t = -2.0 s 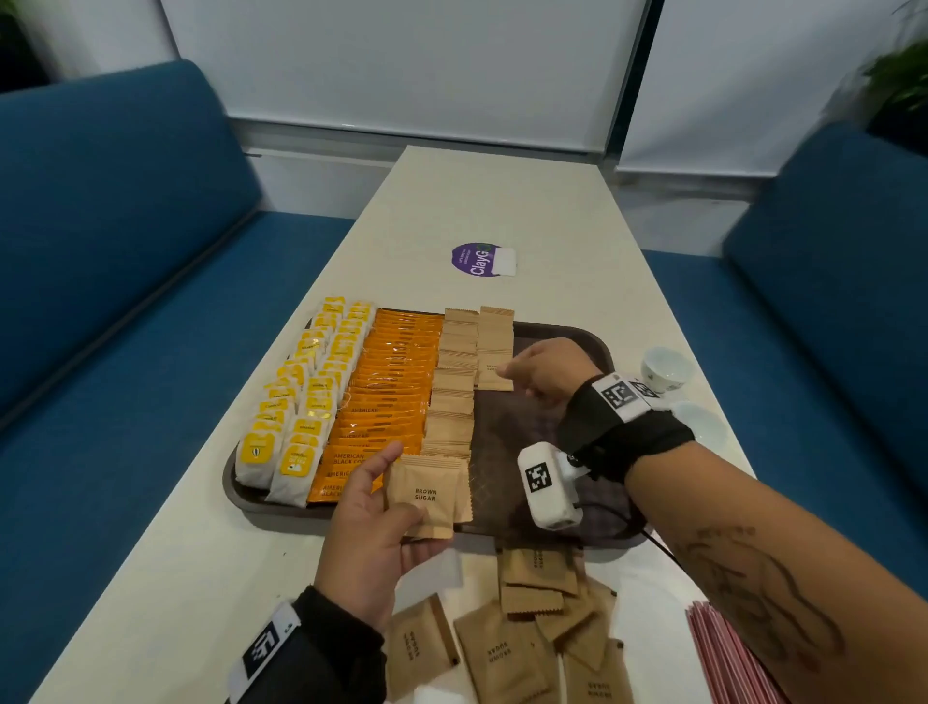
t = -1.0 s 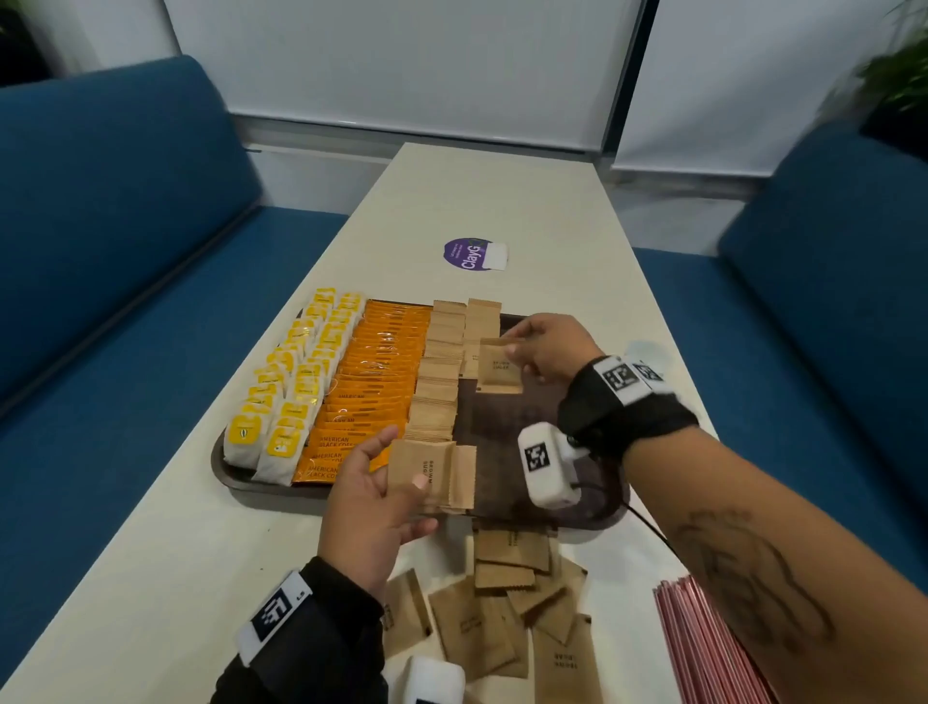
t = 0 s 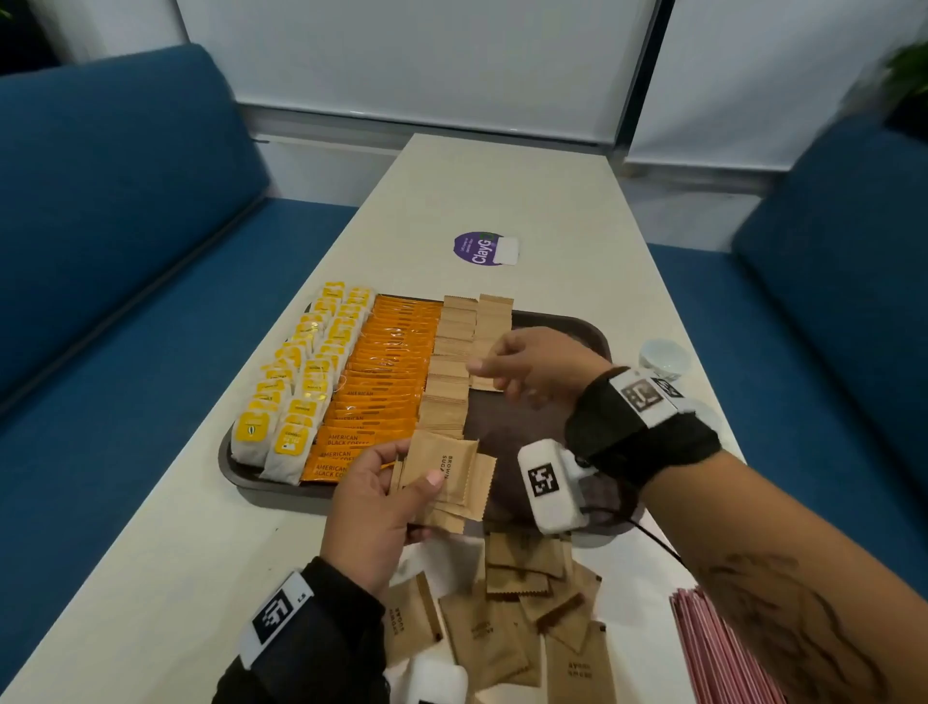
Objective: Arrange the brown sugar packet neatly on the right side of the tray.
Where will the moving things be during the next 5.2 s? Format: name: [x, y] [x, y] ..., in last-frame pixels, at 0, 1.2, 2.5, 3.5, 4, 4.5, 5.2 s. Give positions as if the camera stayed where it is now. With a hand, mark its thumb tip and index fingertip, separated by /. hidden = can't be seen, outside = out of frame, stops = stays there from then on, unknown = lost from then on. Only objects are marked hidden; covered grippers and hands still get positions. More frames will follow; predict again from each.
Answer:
small stack of brown sugar packets: [447, 480] [409, 494] [466, 498] hidden hidden hidden hidden
brown sugar packet: [439, 466] [507, 379] [494, 395] hidden hidden hidden hidden
brown sugar packet: hidden [408, 490] [473, 474] [489, 392] [489, 398] hidden hidden
brown sugar packet: hidden hidden hidden [431, 493] [460, 478] [507, 407] [488, 398]
left hand: [440, 472]/[424, 444] [416, 492]/[391, 459] [468, 489]/[452, 470] [414, 489]/[397, 482] [441, 471]/[423, 470] [422, 493]/[419, 477] [408, 517]/[402, 488]
right hand: [461, 369]/[486, 373] [516, 360]/[516, 351] [486, 479]/[502, 478] [494, 379]/[509, 389] [478, 445]/[492, 444] [519, 405]/[525, 410] [504, 373]/[521, 381]

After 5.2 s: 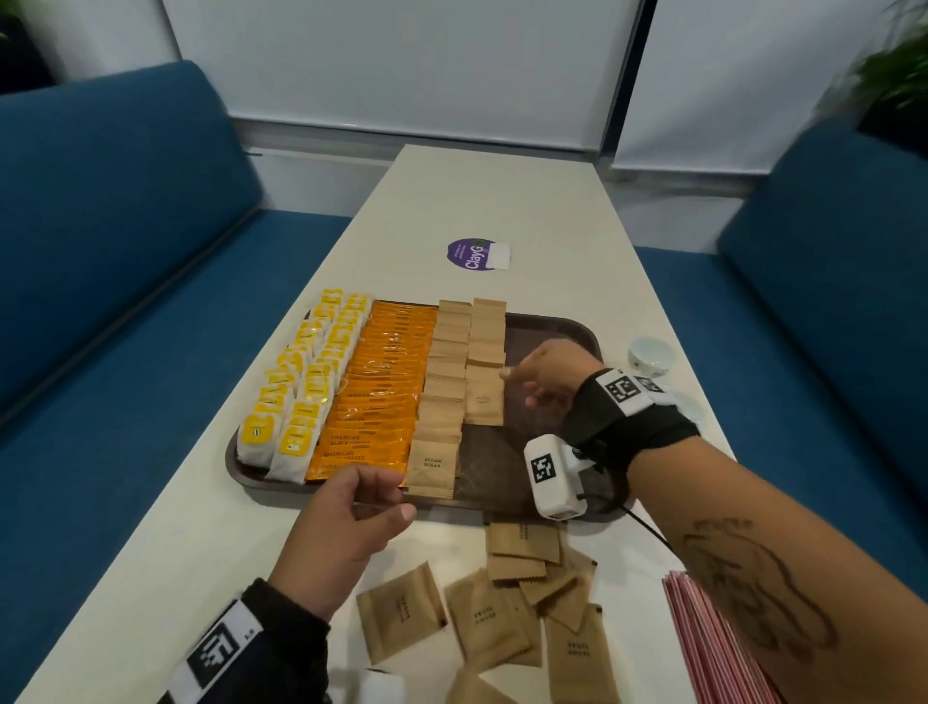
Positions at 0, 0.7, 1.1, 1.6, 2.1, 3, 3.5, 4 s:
bunch of brown sugar packets: [510, 602] [502, 655] [492, 628] [491, 602] [498, 607] [508, 577] [515, 566] [503, 523]
left hand: [412, 509]/[405, 482] outside/[482, 568] [467, 679]/[461, 518] [523, 627]/[479, 549] [517, 612]/[503, 538] [531, 608]/[527, 569] [519, 553]/[524, 530] [505, 500]/[506, 477]
right hand: [499, 372]/[516, 380] [548, 678]/[503, 563] outside/[497, 553] [507, 651]/[515, 561] [511, 693]/[508, 581] [517, 610]/[532, 544] [565, 632]/[575, 550] [542, 599]/[555, 543]

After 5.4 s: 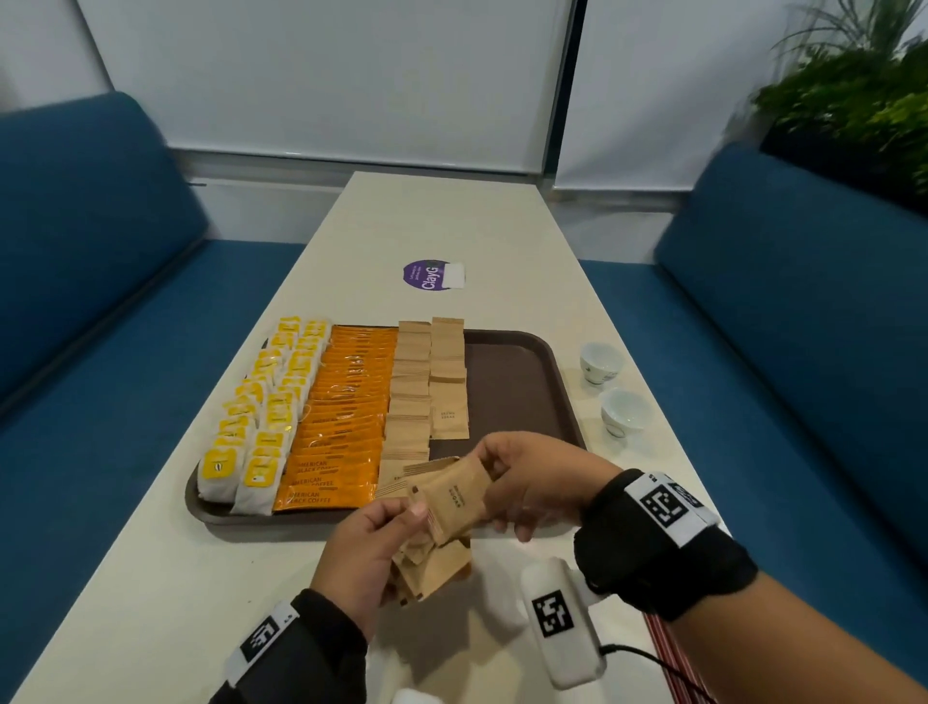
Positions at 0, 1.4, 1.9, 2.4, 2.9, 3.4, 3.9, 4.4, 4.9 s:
bunch of brown sugar packets: [429, 537] [414, 539] [430, 538] [412, 533] [417, 539] [424, 546] [442, 567] [420, 567] [410, 542]
brown sugar packet: [457, 496] [450, 426] [450, 426] hidden hidden hidden hidden hidden hidden
brown sugar packet: hidden [419, 493] [495, 431] [452, 435] [449, 430] [448, 428] [448, 428] [448, 428] hidden
brown sugar packet: hidden hidden hidden hidden hidden [410, 511] [442, 509] [456, 511] [459, 438]
left hand: [425, 506]/[431, 508] [414, 509]/[414, 505] [425, 527]/[428, 512] [408, 524]/[410, 510] [415, 532]/[415, 515] [429, 528]/[396, 490] [435, 535]/[424, 508] [426, 532]/[417, 507] [400, 525]/[396, 498]
right hand: [487, 507]/[469, 483] [431, 518]/[452, 503] [501, 399]/[502, 407] [447, 415]/[458, 412] [464, 419]/[465, 410] [418, 494]/[438, 484] [459, 493]/[481, 496] [460, 491]/[463, 488] [473, 440]/[471, 448]

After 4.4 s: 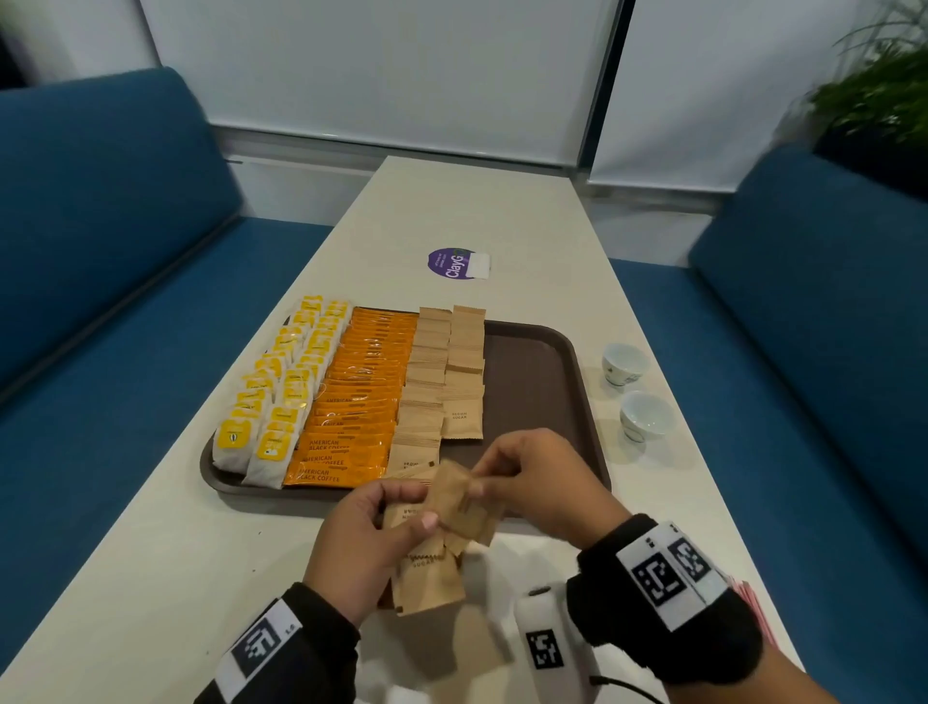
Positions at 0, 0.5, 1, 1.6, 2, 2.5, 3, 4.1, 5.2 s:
bunch of brown sugar packets: [423, 554] [415, 529] [416, 530] [425, 540] [417, 531] [418, 536] [443, 552] [430, 552] [407, 539]
brown sugar packet: [464, 502] [472, 429] [461, 433] hidden hidden hidden hidden hidden hidden
brown sugar packet: hidden [430, 474] [433, 471] [475, 458] [476, 444] [462, 447] [465, 442] [465, 442] hidden
brown sugar packet: hidden [398, 504] [398, 503] [414, 512] [403, 504] [404, 506] [436, 507] [480, 536] [462, 451]
brown sugar packet: hidden hidden hidden hidden hidden hidden hidden [429, 499] [397, 496]
left hand: [431, 520]/[425, 495] [406, 511]/[405, 484] [411, 519]/[399, 474] [421, 527]/[401, 480] [412, 520]/[396, 478] [414, 526]/[395, 482] [446, 533]/[423, 482] [442, 542]/[435, 490] [413, 525]/[396, 481]
right hand: [469, 483]/[472, 480] [486, 433]/[484, 441] [462, 419]/[477, 430] [481, 454]/[482, 454] [477, 431]/[480, 425] [464, 432]/[471, 429] [433, 496]/[455, 485] [465, 538]/[471, 507] [462, 445]/[478, 448]

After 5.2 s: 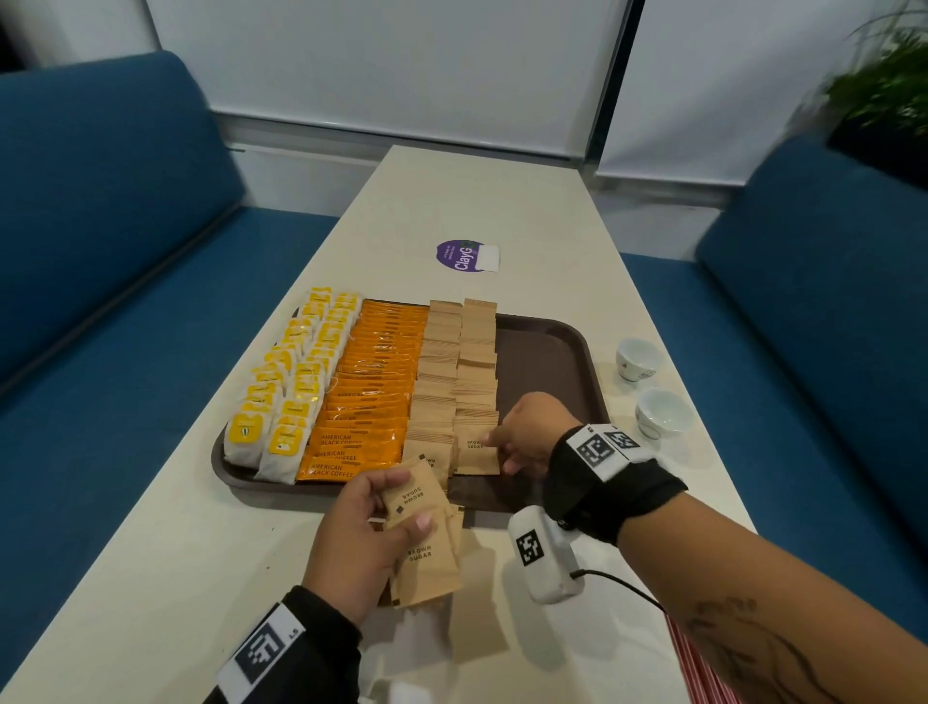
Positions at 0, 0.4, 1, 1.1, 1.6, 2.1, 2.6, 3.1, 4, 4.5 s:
bunch of brown sugar packets: [423, 537] [445, 558] [427, 567] [424, 565] [415, 545] [431, 514] [422, 516] [395, 496] [409, 503] [420, 495]
brown sugar packet: [413, 494] [442, 497] [498, 450] [493, 453] [477, 462] [478, 458] [478, 458] hidden hidden hidden
brown sugar packet: [425, 559] [445, 578] [423, 574] [421, 573] [412, 552] [431, 535] [442, 547] [486, 464] [474, 470] [478, 468]
brown sugar packet: hidden hidden hidden hidden hidden hidden hidden [406, 517] [426, 525] [463, 527]
left hand: [428, 522]/[411, 478] [454, 540]/[425, 474] [426, 534]/[409, 483] [424, 532]/[406, 484] [414, 519]/[397, 472] [415, 482]/[408, 457] [428, 521]/[417, 480] [396, 494]/[395, 468] [417, 515]/[406, 474] [444, 509]/[428, 469]
right hand: [477, 442]/[493, 444] [443, 506]/[470, 504] [501, 422]/[501, 433] [489, 423]/[493, 432] [476, 440]/[488, 435] [439, 545]/[444, 498] [449, 557]/[471, 506] [496, 467]/[502, 476] [479, 468]/[493, 462] [459, 545]/[473, 528]

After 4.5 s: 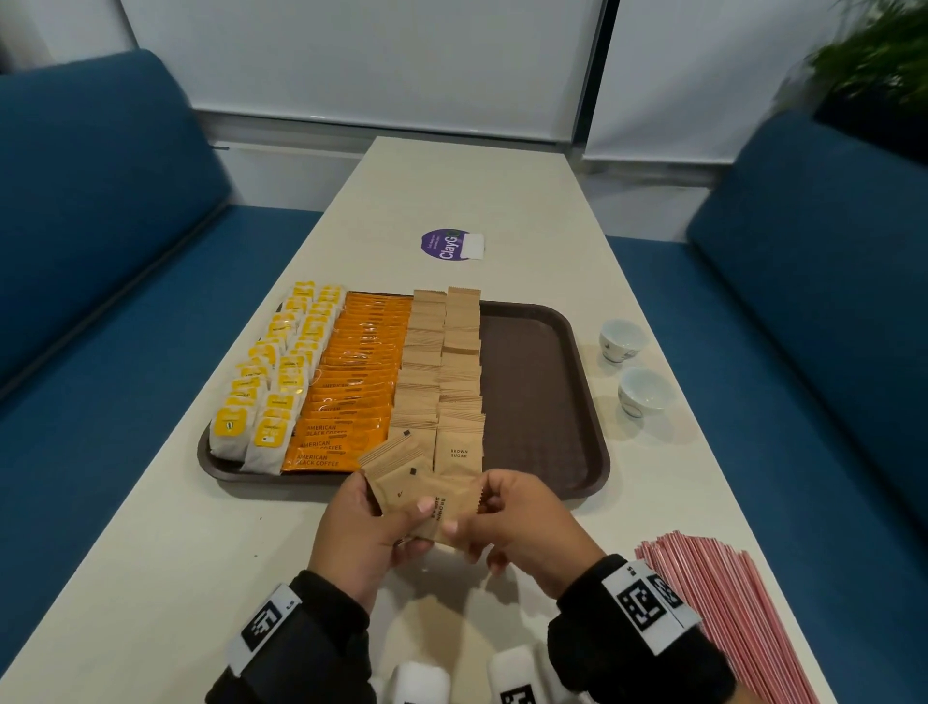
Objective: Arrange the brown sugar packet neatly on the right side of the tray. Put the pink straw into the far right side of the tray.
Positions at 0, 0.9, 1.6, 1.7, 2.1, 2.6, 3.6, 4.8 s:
bunch of brown sugar packets: [403, 479] [377, 477] [392, 478] [398, 483] hidden hidden hidden hidden
brown sugar packet: [445, 508] [460, 452] [458, 444] [458, 444] hidden hidden hidden hidden
brown sugar packet: hidden [397, 498] [422, 510] [428, 517] [480, 438] [464, 453] [469, 463] [469, 463]
brown sugar packet: hidden [361, 454] [380, 464] [388, 467] [397, 449] [411, 449] [432, 411] [424, 457]
left hand: [426, 492]/[410, 454] [386, 478]/[380, 453] [416, 491]/[401, 456] [420, 494]/[408, 460] [386, 449]/[400, 440] [398, 449]/[393, 406] [408, 427]/[403, 426] [637, 605]/[634, 600]
right hand: [441, 525]/[455, 508] [461, 443]/[466, 421] [431, 496]/[451, 476] [436, 514]/[452, 489] [493, 432]/[497, 421] [472, 445]/[476, 429] [437, 421]/[443, 417] [717, 578]/[781, 583]

